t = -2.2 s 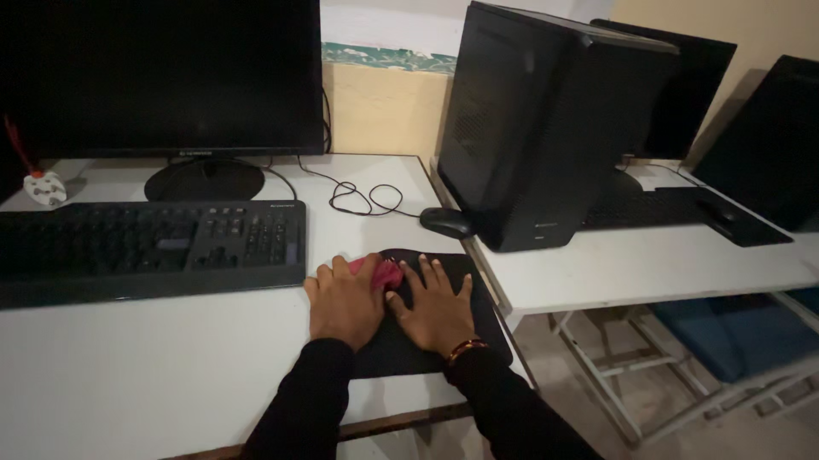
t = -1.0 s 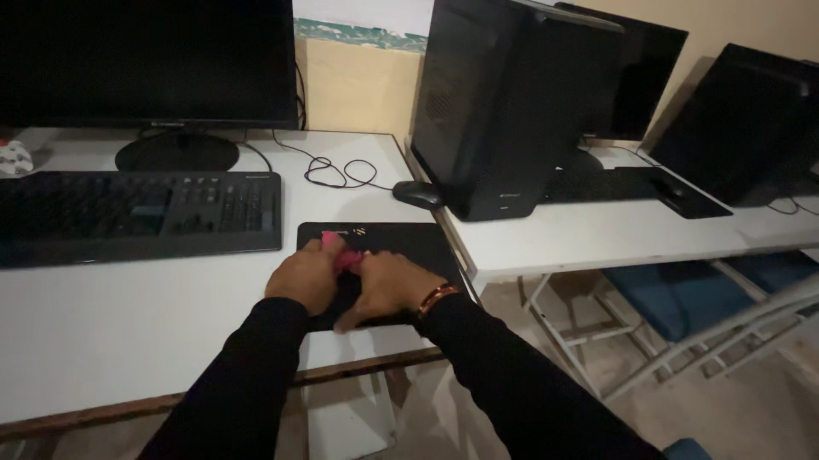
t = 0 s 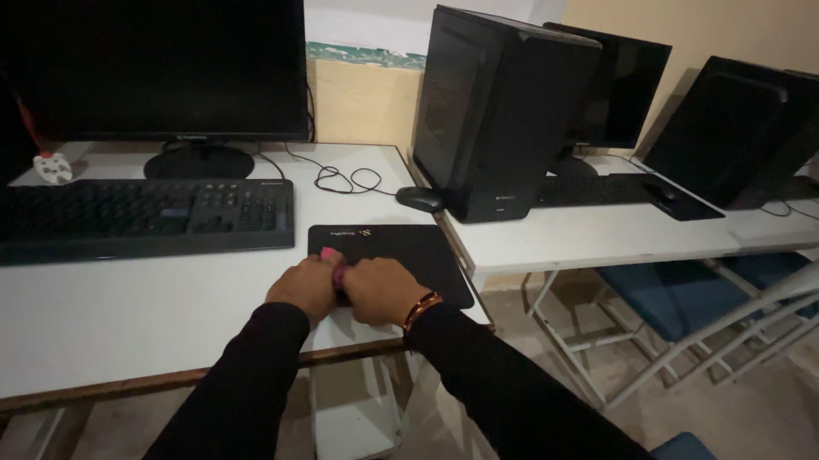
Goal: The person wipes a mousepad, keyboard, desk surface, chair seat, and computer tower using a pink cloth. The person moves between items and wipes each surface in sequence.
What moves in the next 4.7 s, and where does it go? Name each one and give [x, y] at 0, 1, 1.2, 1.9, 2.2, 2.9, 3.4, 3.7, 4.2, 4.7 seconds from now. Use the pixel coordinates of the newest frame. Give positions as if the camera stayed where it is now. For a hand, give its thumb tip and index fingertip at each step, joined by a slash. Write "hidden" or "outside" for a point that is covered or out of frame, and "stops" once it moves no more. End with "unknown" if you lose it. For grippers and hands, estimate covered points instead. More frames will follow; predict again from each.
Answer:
pink cloth: [334, 266] [342, 243] [363, 234] [405, 247] [400, 252] [419, 264] [433, 262] [413, 267] [397, 261] [409, 247]
left hand: [333, 283]/[338, 266] [346, 252]/[327, 229] [359, 238]/[357, 228] [352, 238]/[345, 248] [362, 247]/[352, 234] [380, 269]/[364, 243] [379, 266]/[374, 248] [374, 264]/[369, 245] [361, 258]/[358, 251] [349, 246]/[349, 245]
right hand: [363, 306]/[361, 297] [371, 256]/[373, 241] [368, 234]/[371, 225] [404, 252]/[414, 248] [379, 254]/[408, 238] [414, 280]/[413, 256] [430, 278]/[431, 255] [404, 285]/[412, 253] [389, 279]/[388, 252] [396, 259]/[406, 238]

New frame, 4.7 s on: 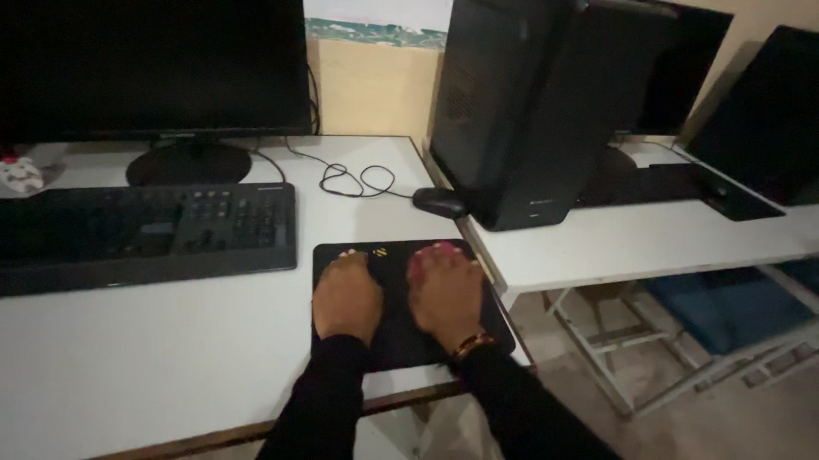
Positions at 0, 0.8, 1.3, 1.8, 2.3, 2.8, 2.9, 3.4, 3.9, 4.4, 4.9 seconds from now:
pink cloth: [433, 264] [398, 265] [400, 278] [392, 285] [360, 235] [359, 287] [352, 288] [354, 256] [338, 236] [341, 227] [334, 220]
black wired mouse: [439, 202] [439, 202] [439, 202] [439, 202] [439, 202] [439, 202] [439, 202] [439, 202] [439, 202] [427, 203] [391, 210]
left hand: [361, 267]/[361, 265] [380, 283]/[378, 267] [381, 284]/[387, 263] [360, 262]/[359, 259] [329, 192]/[327, 185] [335, 225]/[343, 219] [370, 260]/[367, 265] [363, 257]/[360, 237] [353, 228]/[319, 211] [355, 217]/[316, 201] [325, 199]/[327, 206]
right hand: [417, 281]/[428, 254] [396, 264]/[396, 253] [418, 255]/[410, 247] [406, 272]/[412, 268] [378, 210]/[379, 192] [394, 254]/[414, 233] [378, 267]/[375, 256] [369, 261]/[372, 233] [388, 224]/[395, 216] [411, 219]/[431, 183] [374, 221]/[405, 205]

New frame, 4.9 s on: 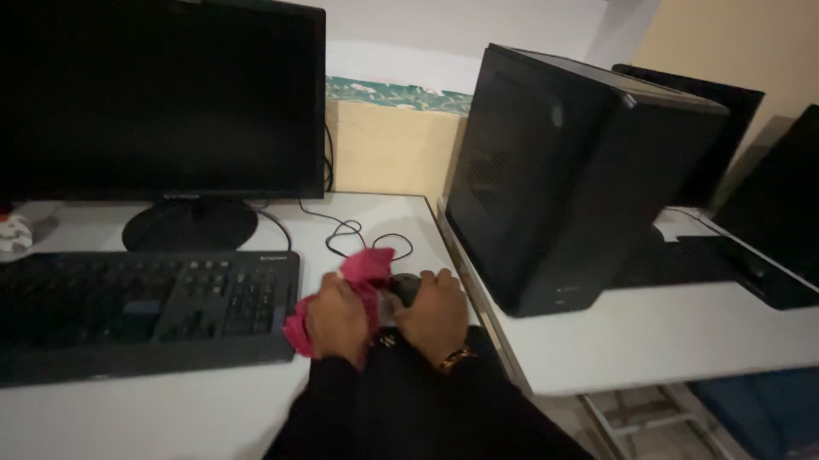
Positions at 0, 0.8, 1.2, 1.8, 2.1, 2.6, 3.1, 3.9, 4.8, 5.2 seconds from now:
pink cloth: [348, 296] [370, 343] [370, 353] [367, 341] [369, 351] [368, 355] [370, 355] [370, 360] [359, 341] [333, 340]
black wired mouse: [411, 289] hidden hidden [400, 361] [396, 371] [390, 374] hidden hidden [401, 350] [395, 349]
left hand: [340, 275]/[341, 279] [399, 344]/[393, 328] [399, 355]/[396, 344] [384, 331]/[372, 318] [372, 355]/[369, 330] [384, 343]/[384, 320] [395, 346]/[391, 318] [402, 354]/[389, 332] [380, 336]/[363, 346] [361, 308]/[356, 316]
right hand: [391, 299]/[425, 282] [361, 379]/[397, 352] [380, 381]/[399, 354] [376, 382]/[411, 343] [368, 379]/[409, 352] [368, 387]/[408, 358] [376, 371]/[402, 348] [386, 368]/[411, 349] [381, 362]/[420, 331] [368, 371]/[419, 328]

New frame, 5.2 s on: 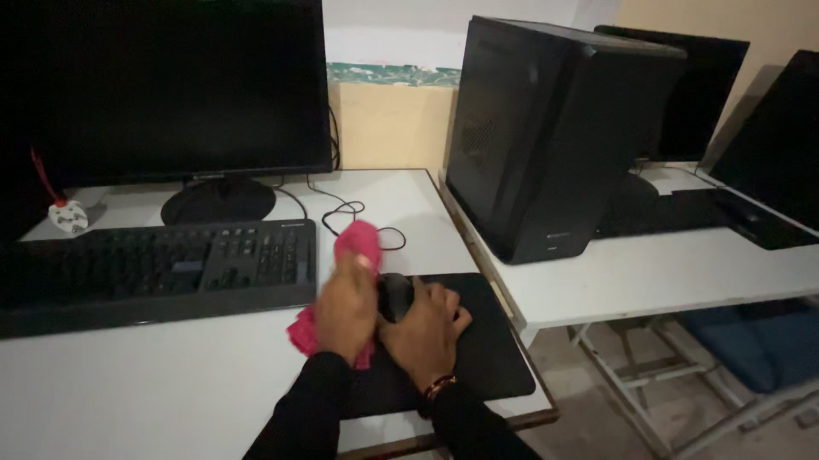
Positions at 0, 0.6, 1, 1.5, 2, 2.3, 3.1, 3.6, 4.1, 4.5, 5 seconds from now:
pink cloth: [340, 291] [363, 310] [354, 308] [362, 316] [353, 309] [342, 320] [264, 288] [206, 299] [214, 298] [228, 299] [218, 283]
black wired mouse: [395, 298] [400, 302] [403, 304] [402, 303] [401, 301] [395, 301] [392, 315] [389, 325] stops
left hand: [363, 261]/[359, 272] [406, 300]/[403, 272] [382, 279]/[385, 272] [407, 304]/[411, 289] [376, 275]/[379, 270] [367, 309]/[363, 294] [271, 279]/[263, 233] [220, 298]/[199, 255] [237, 302]/[216, 256] [256, 305]/[250, 270] [235, 271]/[230, 237]
right hand: [373, 316]/[416, 280] [401, 297]/[440, 261] [381, 314]/[436, 274] [396, 306]/[433, 274] [372, 316]/[424, 283] [375, 312]/[409, 287] [331, 302]/[338, 281] [273, 310]/[279, 271] [265, 300]/[274, 266] stops

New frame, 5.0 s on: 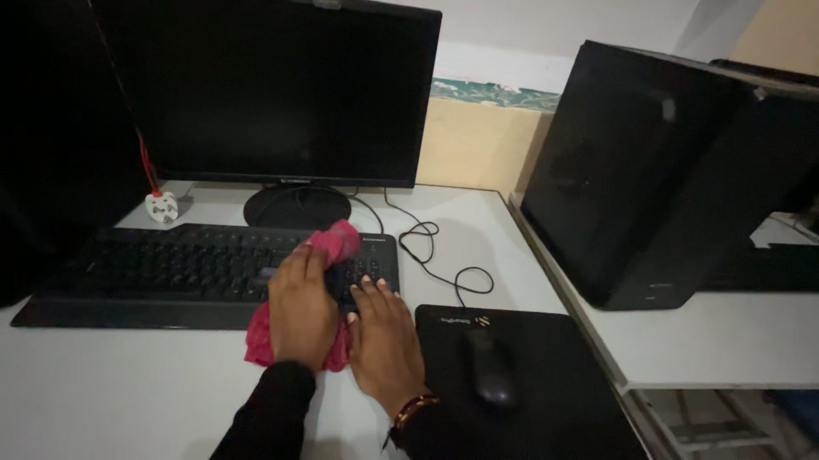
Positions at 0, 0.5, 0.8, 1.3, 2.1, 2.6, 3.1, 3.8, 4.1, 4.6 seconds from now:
pink cloth: [307, 296] [302, 295] [302, 293] [307, 289] [306, 280] [290, 278] [308, 277] [316, 274] [318, 269] [252, 277]
left hand: [324, 286]/[323, 251] [322, 276]/[322, 265] [317, 271]/[322, 255] [328, 270]/[336, 259] [317, 263]/[332, 245] [287, 262]/[294, 239] [306, 269]/[314, 245] [309, 252]/[320, 250] [324, 236]/[319, 232] [231, 256]/[215, 250]
right hand: [352, 317]/[356, 288] [341, 266]/[350, 265] [341, 268]/[350, 248] [345, 268]/[353, 252] [341, 269]/[356, 249] [336, 260]/[347, 245] [330, 250]/[340, 240] [333, 248]/[341, 242] [335, 251]/[339, 244] [326, 254]/[338, 243]

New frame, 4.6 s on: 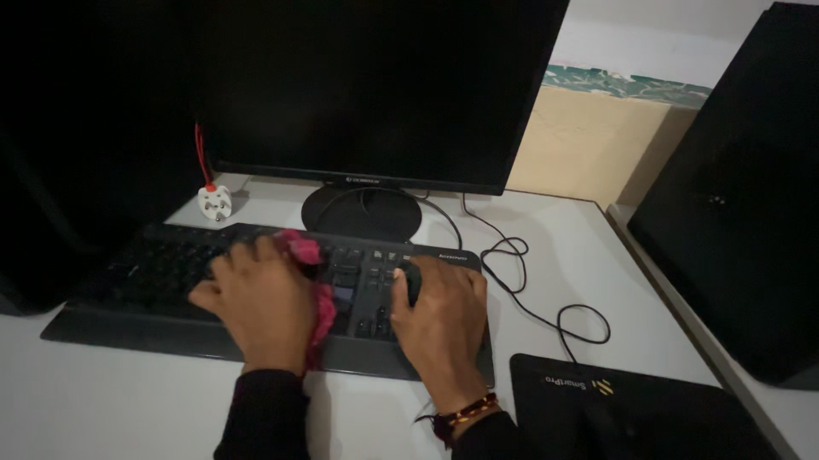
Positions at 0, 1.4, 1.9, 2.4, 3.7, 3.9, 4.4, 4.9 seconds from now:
pink cloth: [307, 289] [360, 292] [366, 296] [318, 288] [278, 269] [265, 267] [393, 262] [325, 269]
left hand: [285, 263]/[267, 255] [366, 271]/[355, 252] [366, 264]/[362, 251] [302, 258]/[293, 244] [276, 267]/[265, 243] [267, 262]/[258, 239] [394, 272]/[407, 248] [312, 260]/[320, 243]
right hand: [398, 275]/[413, 261] [399, 288]/[412, 267] [396, 285]/[411, 264] [395, 283]/[410, 267] [395, 284]/[396, 265] [395, 284]/[395, 267] [399, 287]/[399, 274] [401, 280]/[400, 267]

